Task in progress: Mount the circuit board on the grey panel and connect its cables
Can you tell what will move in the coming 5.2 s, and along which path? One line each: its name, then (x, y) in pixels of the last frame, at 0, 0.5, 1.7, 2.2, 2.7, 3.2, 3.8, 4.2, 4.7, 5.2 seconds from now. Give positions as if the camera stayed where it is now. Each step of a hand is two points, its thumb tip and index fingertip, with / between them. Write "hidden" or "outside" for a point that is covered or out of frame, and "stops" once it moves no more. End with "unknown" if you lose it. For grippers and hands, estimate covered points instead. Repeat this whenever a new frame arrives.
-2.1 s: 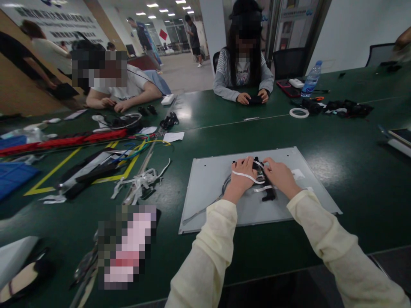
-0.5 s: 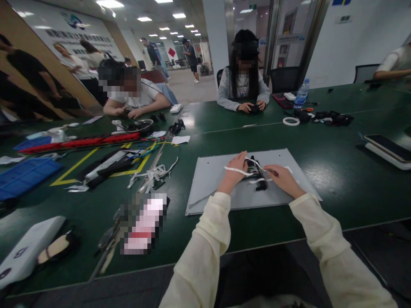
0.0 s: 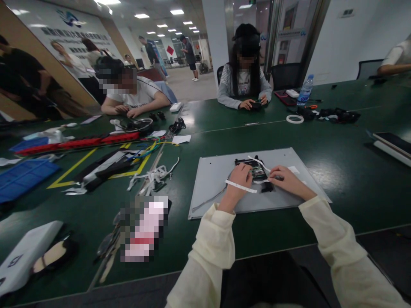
white tape strip: (241, 187) (243, 190) (252, 193) (251, 191) (247, 193) (242, 190) (232, 158) (230, 167) (225, 173) (221, 178)
white tape strip: (259, 163) (259, 161) (258, 158) (259, 160) (254, 153) stops
white tape strip: (260, 181) (260, 181) (264, 178) (265, 178) (261, 178) (264, 177) (263, 173) (262, 169) stops
left hand: (250, 174)/(253, 171) (262, 177)/(265, 173) (260, 180)/(258, 183) (258, 182)/(254, 183) (252, 182)/(252, 183) (250, 181)/(250, 183) (232, 183)/(235, 173) (226, 186)/(231, 177) (219, 188)/(225, 182) (218, 188)/(221, 187)
right hand: (270, 179)/(270, 180) (270, 175)/(272, 178) (269, 177)/(268, 174) (274, 178)/(273, 173) (270, 186)/(265, 179) (261, 195)/(255, 194) (242, 167)/(239, 166) (238, 172)/(236, 172) (233, 179)/(231, 179) (229, 185)/(229, 187)

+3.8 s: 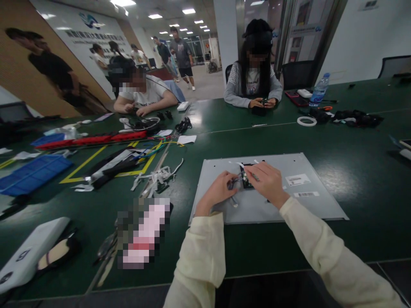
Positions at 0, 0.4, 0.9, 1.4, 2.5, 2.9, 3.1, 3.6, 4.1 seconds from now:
white tape strip: (238, 163) (235, 173) (230, 178) (225, 183) (226, 185) (226, 183) (226, 184) (227, 186) (228, 180)
left hand: (237, 190)/(240, 178) (230, 192)/(236, 182) (223, 194)/(229, 187) (222, 194)/(225, 193) (221, 183)/(223, 184) (222, 179)/(223, 181) (225, 185)/(225, 186) (225, 198)/(225, 191) (220, 192)/(225, 191)
right hand: (249, 174)/(245, 172) (244, 179)/(242, 179) (238, 185)/(236, 185) (233, 192)/(234, 194) (229, 205)/(226, 198) (231, 202)/(225, 197) (230, 202)/(225, 197) (235, 204)/(233, 203) (239, 190)/(234, 187)

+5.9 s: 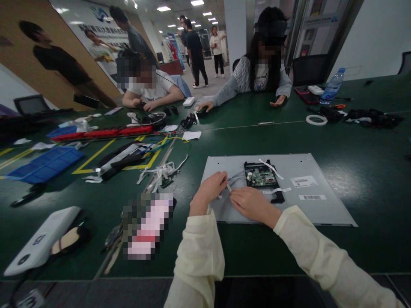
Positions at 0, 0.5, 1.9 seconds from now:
grey metal panel: (268, 188) (267, 189) (327, 178)
left hand: (227, 183)/(226, 183) (215, 167)/(214, 172) (221, 169)/(219, 176)
right hand: (233, 202)/(231, 202) (225, 238)/(221, 228) (263, 177)/(255, 170)

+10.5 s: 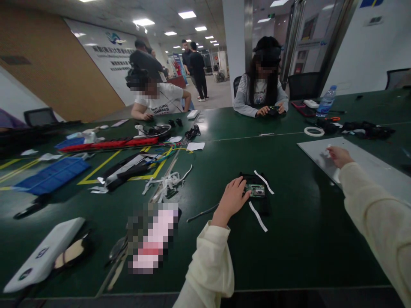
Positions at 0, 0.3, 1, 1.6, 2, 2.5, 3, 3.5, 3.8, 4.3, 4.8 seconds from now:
grey metal panel: (366, 175) (366, 175) (366, 175) (375, 182) (378, 185) (362, 192) (330, 209) (296, 211) (288, 209) (282, 205) (276, 200)
circuit board in black frame with cables: (254, 189) (254, 189) (255, 190) (254, 190) (254, 190) (253, 187) (262, 180) (267, 183) (267, 186) (272, 193) (270, 190)
white tape strip: (328, 150) (298, 143) (224, 204) (232, 204) (233, 202) (229, 201) (236, 201) (243, 203) (245, 206) (252, 209) (252, 203)
white tape strip: (264, 181) (264, 181) (264, 181) (264, 181) (265, 181) (264, 177) (273, 169) (278, 170) (277, 175) (283, 183) (280, 180)
white tape strip: (258, 216) (258, 216) (258, 216) (258, 216) (266, 214) (266, 211) (277, 207) (284, 210) (283, 212) (287, 223) (285, 215)
left hand: (250, 192)/(248, 181) (251, 192)/(249, 181) (249, 193)/(248, 182) (253, 198)/(249, 180) (252, 200)/(248, 184) (251, 197)/(246, 184) (259, 193)/(253, 178) (264, 194)/(257, 178) (264, 198)/(257, 183) (270, 205)/(264, 189) (268, 201)/(262, 186)
right hand: (328, 142)/(324, 147) (303, 144)/(298, 145) (241, 211)/(227, 199) unknown

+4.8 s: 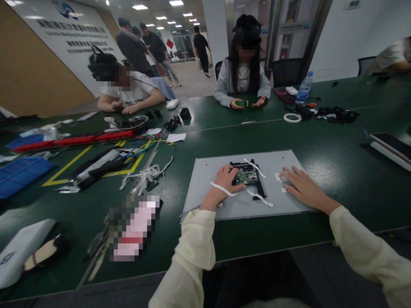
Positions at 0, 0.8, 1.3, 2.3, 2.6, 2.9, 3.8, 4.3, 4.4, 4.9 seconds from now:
white tape strip: (223, 189) (227, 186) (236, 182) (236, 181) (237, 181) (237, 180) (238, 180) (231, 186) (230, 191) (231, 204)
white tape strip: (256, 167) (256, 167) (252, 163) (251, 160) (253, 163) (251, 162) (255, 166) stops
left hand: (245, 187)/(239, 173) (248, 179)/(242, 167) (250, 170)/(247, 159) (249, 170)/(245, 157) (249, 170)/(249, 160) (249, 171)/(250, 161) (249, 170)/(247, 158) (246, 169)/(247, 160) (245, 173)/(247, 166) (246, 187)/(248, 184)
right hand: (287, 188)/(281, 174) (279, 173)/(274, 167) (258, 164)/(257, 165) (258, 162)/(255, 161) (258, 165)/(256, 162) (258, 166)/(257, 163) (270, 175)/(267, 171) (267, 204)/(267, 201) stops

